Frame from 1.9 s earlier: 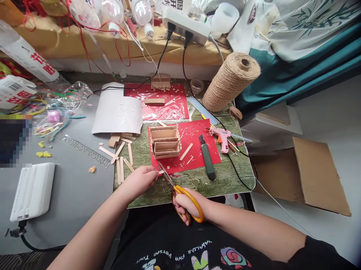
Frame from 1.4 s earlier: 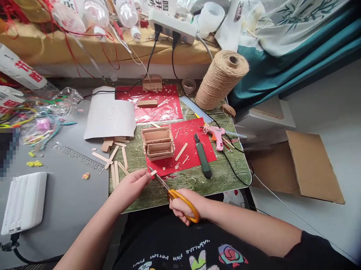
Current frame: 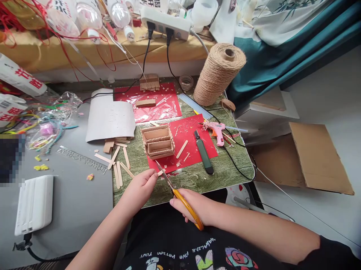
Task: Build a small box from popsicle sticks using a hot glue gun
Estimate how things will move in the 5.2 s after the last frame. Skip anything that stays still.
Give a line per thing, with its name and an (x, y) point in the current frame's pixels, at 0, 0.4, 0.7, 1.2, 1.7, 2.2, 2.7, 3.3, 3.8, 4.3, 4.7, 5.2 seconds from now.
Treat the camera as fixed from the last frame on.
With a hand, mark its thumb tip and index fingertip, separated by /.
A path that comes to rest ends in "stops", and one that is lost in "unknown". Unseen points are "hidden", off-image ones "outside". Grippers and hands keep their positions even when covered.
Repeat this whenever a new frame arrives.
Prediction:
orange-handled scissors: (180, 198) (180, 197) (179, 196) (179, 195) (177, 192) (182, 194) (217, 161) (218, 162) (222, 162) stops
small popsicle stick piece: (161, 173) (161, 173) (159, 173) (158, 172) (157, 172) hidden hidden hidden (178, 165) (179, 164) (181, 167) (184, 172)
left hand: (159, 173)/(152, 184) (159, 173)/(153, 183) (158, 173)/(151, 183) (157, 174)/(152, 182) (156, 172)/(152, 181) (143, 172)/(142, 178) (154, 169)/(152, 167) (157, 169)/(156, 169) (177, 166)/(177, 166) (179, 166)/(178, 166) (176, 167)/(175, 169) (181, 174)/(180, 176)
right hand: (170, 203)/(179, 206) (176, 208)/(176, 207) (175, 207)/(174, 205) (176, 207)/(174, 206) (173, 206)/(176, 206) (174, 205)/(181, 204) (217, 166)/(223, 166) (220, 165)/(225, 166) (196, 175)/(195, 173) (195, 176)/(194, 174) (196, 176)/(195, 174) (192, 175)/(189, 170)

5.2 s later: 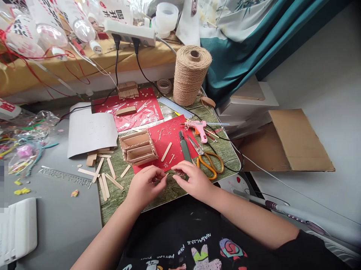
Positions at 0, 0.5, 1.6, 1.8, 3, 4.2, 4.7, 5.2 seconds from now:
small popsicle stick piece: (167, 175) (169, 175) hidden hidden hidden hidden hidden (168, 187)
left hand: (164, 178)/(163, 180) (167, 176)/(166, 178) (164, 183)/(168, 180) (160, 181)/(163, 177) (152, 176)/(151, 172) (156, 179)/(158, 177) (160, 183)/(162, 181) (162, 186)/(162, 182)
right hand: (174, 177)/(171, 172) (171, 174)/(169, 177) (165, 185)/(165, 182) (162, 182)/(162, 178) (150, 113)/(151, 116) (155, 181)/(158, 182) (158, 186)/(163, 183) (175, 193)/(175, 195)

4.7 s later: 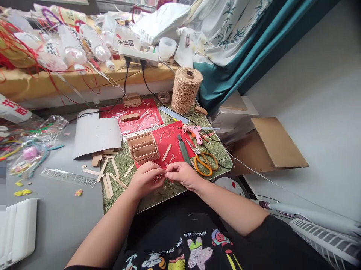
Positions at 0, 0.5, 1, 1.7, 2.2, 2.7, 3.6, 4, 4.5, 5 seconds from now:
left hand: (164, 176)/(166, 174) (166, 177)/(167, 173) (172, 176)/(178, 173) (166, 171)/(170, 165) (166, 173)/(172, 168) (167, 174)/(171, 170) (166, 170)/(172, 165) (167, 173)/(172, 168) stops
right hand: (163, 176)/(167, 176) (179, 182)/(178, 183) (176, 176)/(174, 176) (169, 169)/(167, 169) (169, 172)/(168, 171) (169, 175)/(168, 173) (168, 168)/(164, 168) (169, 172)/(167, 171) stops

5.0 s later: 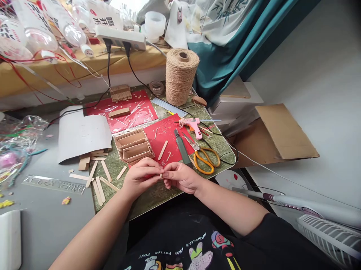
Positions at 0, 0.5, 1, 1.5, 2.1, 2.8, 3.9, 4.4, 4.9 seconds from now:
small popsicle stick piece: (162, 175) (162, 172) (162, 169) (161, 167) (157, 171) (153, 172) (155, 172) (156, 172) (158, 172)
left hand: (162, 177)/(164, 173) (162, 173)/(165, 170) (163, 176)/(166, 173) (161, 169)/(164, 168) (165, 180)/(164, 176) (164, 179)/(164, 178) (162, 176)/(164, 175) (163, 178)/(164, 177) (165, 178)/(166, 176)
right hand: (163, 175)/(163, 175) (161, 177)/(161, 173) (160, 180)/(161, 175) (169, 172)/(166, 172) (167, 179)/(161, 176) stops

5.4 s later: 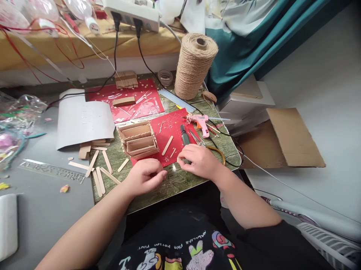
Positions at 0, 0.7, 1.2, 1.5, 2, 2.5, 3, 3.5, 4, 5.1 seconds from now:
pink hot glue gun: (200, 122) (200, 122) (200, 122) (200, 122) (200, 122) (201, 121) (220, 126) (219, 138) (210, 129) (201, 156)
small popsicle stick piece: (171, 167) (173, 160) (173, 160) (176, 154) stops
thin yellow tool: (179, 106) (179, 106) (179, 106) (179, 106) (179, 106) (179, 106) (203, 104) (199, 141) (200, 141) (200, 129)
left hand: (168, 175)/(162, 182) (172, 189)/(163, 194) (172, 189)/(164, 195) (173, 189)/(163, 193) (172, 188)/(163, 193) (174, 189)/(164, 191) (174, 187)/(163, 190) stops
right hand: (181, 159)/(180, 164) (176, 161)/(176, 162) (176, 160)/(177, 163) (179, 157)/(180, 160) (184, 152)/(184, 153) (200, 130)/(205, 126) (213, 135)/(214, 132) (211, 151)/(208, 147) (197, 138)/(203, 139) (194, 162)/(193, 158)

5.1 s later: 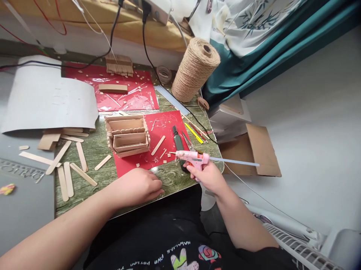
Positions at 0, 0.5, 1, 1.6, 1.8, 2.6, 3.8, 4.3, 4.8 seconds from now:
pink hot glue gun: (194, 160) (188, 169) (186, 169) (186, 169) (186, 169) (183, 172) (214, 161) stops
small popsicle stick piece: (165, 162) (165, 162) (165, 162) (165, 162) (165, 162) (160, 164) (161, 164) (168, 151) hidden
left hand: (162, 190)/(151, 193) (161, 187)/(149, 191) (160, 187)/(148, 190) (159, 174)/(150, 178) (160, 173)/(158, 171) (157, 169)/(155, 165) (158, 166)/(155, 167) (168, 161)/(165, 162) (171, 155)/(165, 160)
right hand: (186, 166)/(184, 161) (181, 177)/(180, 172) (181, 176)/(178, 168) (181, 176)/(177, 166) (182, 176)/(178, 170) (179, 178)/(174, 169) (201, 164)/(198, 165) stops

